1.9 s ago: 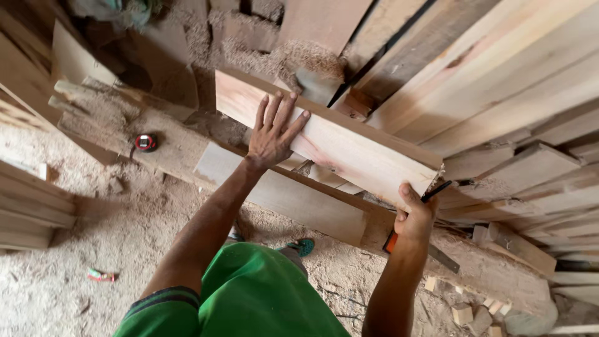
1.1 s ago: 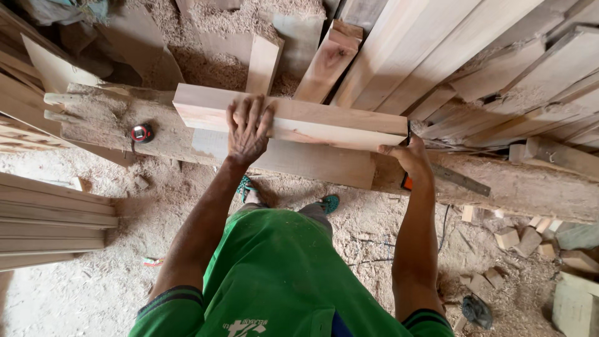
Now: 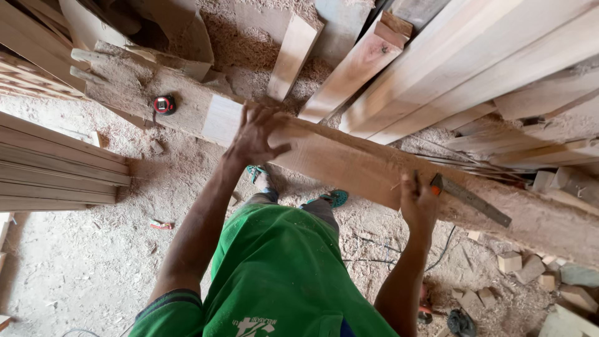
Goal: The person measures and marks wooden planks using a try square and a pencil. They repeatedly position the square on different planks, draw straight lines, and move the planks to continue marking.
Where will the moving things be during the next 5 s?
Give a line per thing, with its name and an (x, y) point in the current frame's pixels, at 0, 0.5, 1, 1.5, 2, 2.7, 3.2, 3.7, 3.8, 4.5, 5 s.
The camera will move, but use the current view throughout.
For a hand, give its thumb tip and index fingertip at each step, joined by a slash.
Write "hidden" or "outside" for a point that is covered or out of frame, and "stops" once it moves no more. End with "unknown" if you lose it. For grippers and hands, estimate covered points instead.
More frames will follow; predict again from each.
pale wooden plank with pink streak: (326, 159) (311, 162) (313, 173) (320, 177) (317, 177) (314, 165) (298, 155) (298, 155) (298, 155) (298, 155) hidden
grey-grained wooden plank with orange end: (293, 56) (293, 56) (293, 56) (293, 56) (274, 59) (260, 67) (363, 116) (270, 93) (278, 105) (334, 173) (309, 154)
black pencil: (417, 184) (331, 78) (303, 42) (283, 17) (293, 16) (345, 60) (480, 176) (487, 204) (484, 207) (461, 232) (431, 234)
left hand: (283, 143)/(280, 115) (271, 103)/(266, 108) (258, 98)/(258, 106) (260, 99)/(258, 105) (260, 97)/(258, 105) (262, 106)/(257, 108) (339, 106)/(296, 62) (260, 117)/(279, 101) (263, 126)/(277, 114) (302, 183)/(323, 170) (232, 161)/(228, 165)
right hand: (410, 174)/(412, 188) (323, 80)/(326, 86) (293, 39)/(305, 19) (287, 26)/(280, 5) (283, 33)/(296, 17) (273, 66)/(287, 44) (434, 155)/(450, 131) (483, 190)/(466, 185) (465, 189)/(452, 180) (445, 220)/(440, 214) (416, 224)/(410, 219)

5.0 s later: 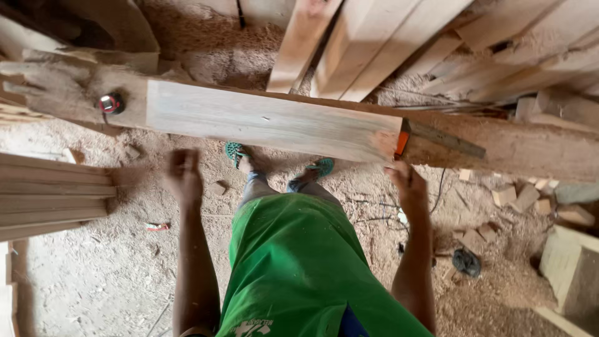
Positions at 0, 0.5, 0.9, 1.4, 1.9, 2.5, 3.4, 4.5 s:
grey-grained wooden plank with orange end: (273, 123) (274, 121) (273, 122) (264, 120) (277, 126) (289, 120) (288, 113) (291, 116)
black pencil: (406, 174) (391, 180) (388, 177) (374, 180) (378, 180) (386, 170) (388, 163) (382, 166)
left hand: (195, 147)/(193, 151) (187, 122)/(164, 108) (187, 134)/(166, 115) (175, 124)/(162, 110) (182, 132)/(162, 121) (190, 131)/(182, 122) (195, 123)/(192, 124) (190, 127)/(185, 120)
right hand: (394, 169)/(390, 166) (370, 177)/(387, 161) (371, 169)/(382, 156) (371, 166)/(374, 161) (375, 167)/(378, 164) (370, 159)/(376, 162) (372, 156)/(376, 153) (368, 160)/(376, 161)

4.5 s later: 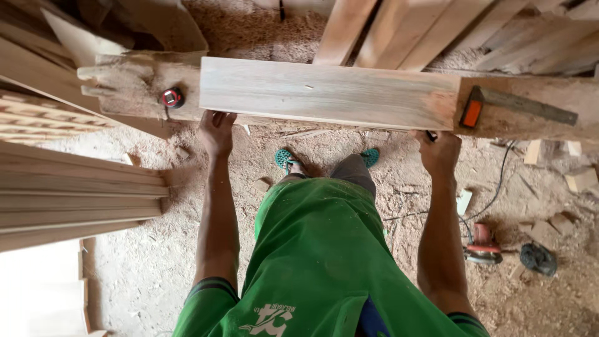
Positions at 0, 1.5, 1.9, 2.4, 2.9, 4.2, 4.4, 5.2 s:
grey-grained wooden plank with orange end: (327, 93) (328, 90) (323, 89) (324, 89) (326, 90) (312, 87) (307, 89) (286, 104)
black pencil: (431, 137) (428, 139) (422, 136) (422, 136) (419, 141) hidden hidden (399, 133)
left hand: (229, 113)/(224, 107) (241, 112)/(222, 103) (245, 111)/(228, 108) (239, 110)/(229, 116) (236, 110)/(229, 113) (238, 114)/(214, 99) (230, 113)/(211, 95) (221, 117)/(211, 113)
right hand: (414, 131)/(423, 132) (404, 127)/(424, 123) (401, 130)/(417, 125) (405, 129)/(413, 126) (411, 127)/(417, 127) (399, 124)/(410, 121) (395, 137)/(413, 117) (396, 123)/(395, 114)

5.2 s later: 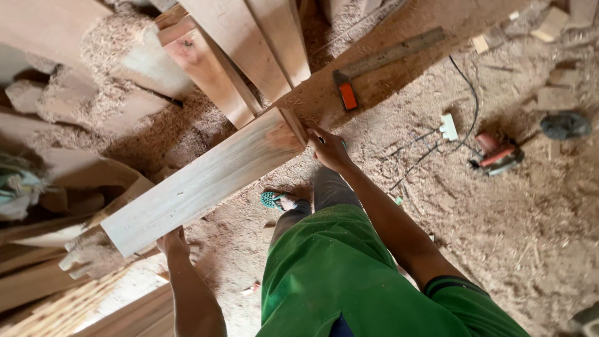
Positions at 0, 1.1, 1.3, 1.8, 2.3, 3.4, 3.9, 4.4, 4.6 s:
grey-grained wooden plank with orange end: (206, 182) (233, 160) stops
try square with orange handle: (374, 64) (374, 64) (381, 46) (391, 19) outside (262, 112) (241, 101) (241, 110) (239, 113)
black pencil: (320, 139) (368, 93) (398, 100) (395, 89) (389, 69) (379, 106) (343, 101) (351, 99) (352, 97)
left hand: (175, 215)/(167, 216) (220, 201)/(218, 202) (283, 187)/(283, 183) (322, 174)/(322, 171) (353, 95)/(370, 100) (257, 165)/(245, 155) (235, 153)/(222, 149) (234, 145)/(223, 150) (237, 139)/(223, 147)
right hand: (310, 135)/(308, 125) (351, 91)/(359, 88) (349, 84)/(373, 69) (360, 56)/(374, 52) (374, 76)/(375, 35) (365, 102)/(360, 100) (337, 106)/(337, 98) (338, 99)/(337, 92) (338, 97)/(335, 88)

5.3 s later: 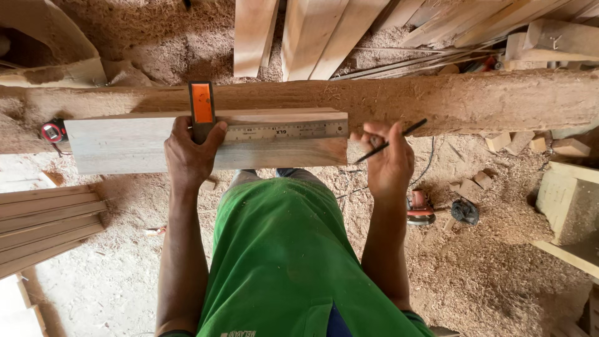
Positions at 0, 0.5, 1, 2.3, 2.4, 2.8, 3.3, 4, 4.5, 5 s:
try square with orange handle: (251, 131) (250, 132) (248, 133) (228, 130) stops
black pencil: (390, 141) (357, 119) (355, 116) (339, 151) (339, 151) (341, 152) (342, 152) (341, 122) (329, 119) (328, 122)
left hand: (221, 125)/(203, 128) (223, 124)/(203, 126) (220, 124)/(202, 127) (197, 122)/(181, 127) (199, 122)/(181, 127) (198, 121)/(181, 125) stops
right hand: (399, 128)/(374, 134) (336, 116)/(330, 122) (332, 119)/(330, 121) (322, 139)/(325, 134) (321, 139)/(325, 134) (321, 140)/(326, 135) (322, 141)/(327, 136) (318, 119)/(310, 122) (304, 121)/(305, 120) (305, 122)/(305, 120)

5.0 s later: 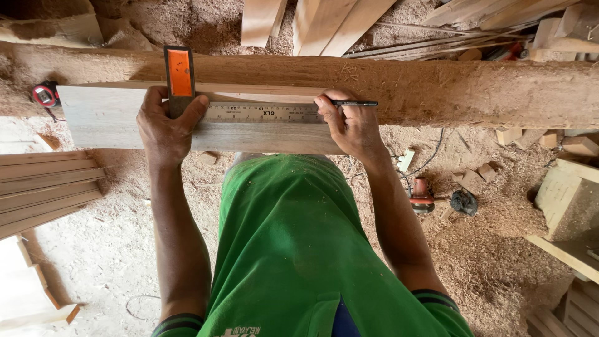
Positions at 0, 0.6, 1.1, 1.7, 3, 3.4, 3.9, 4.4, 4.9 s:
try square with orange handle: (236, 111) (237, 112) (238, 113) (235, 110) (383, 85) (381, 91) (390, 104) (422, 107) (422, 107)
black pencil: (347, 103) (355, 97) (353, 100) (412, 83) (393, 113) (408, 113) (428, 144) (308, 165) (297, 179)
red and black tape measure: (46, 95) (46, 95) (46, 95) (46, 95) (46, 95) (46, 95) (66, 113) (59, 156) (253, 193)
left hand: (202, 96)/(184, 96) (203, 96)/(185, 96) (203, 97)/(186, 96) (198, 97)/(180, 94) (222, 118)/(192, 102) outside (61, 111)/(36, 97) (32, 154)/(34, 144) (270, 218)/(255, 184)
right hand: (322, 102)/(321, 100) (327, 98)/(327, 100) (327, 99)/(325, 101) (410, 75)/(392, 80) (378, 105)/(394, 114) (396, 103)/(420, 117) (419, 131)/(419, 134) (287, 148)/(280, 151) (269, 206)/(271, 188)

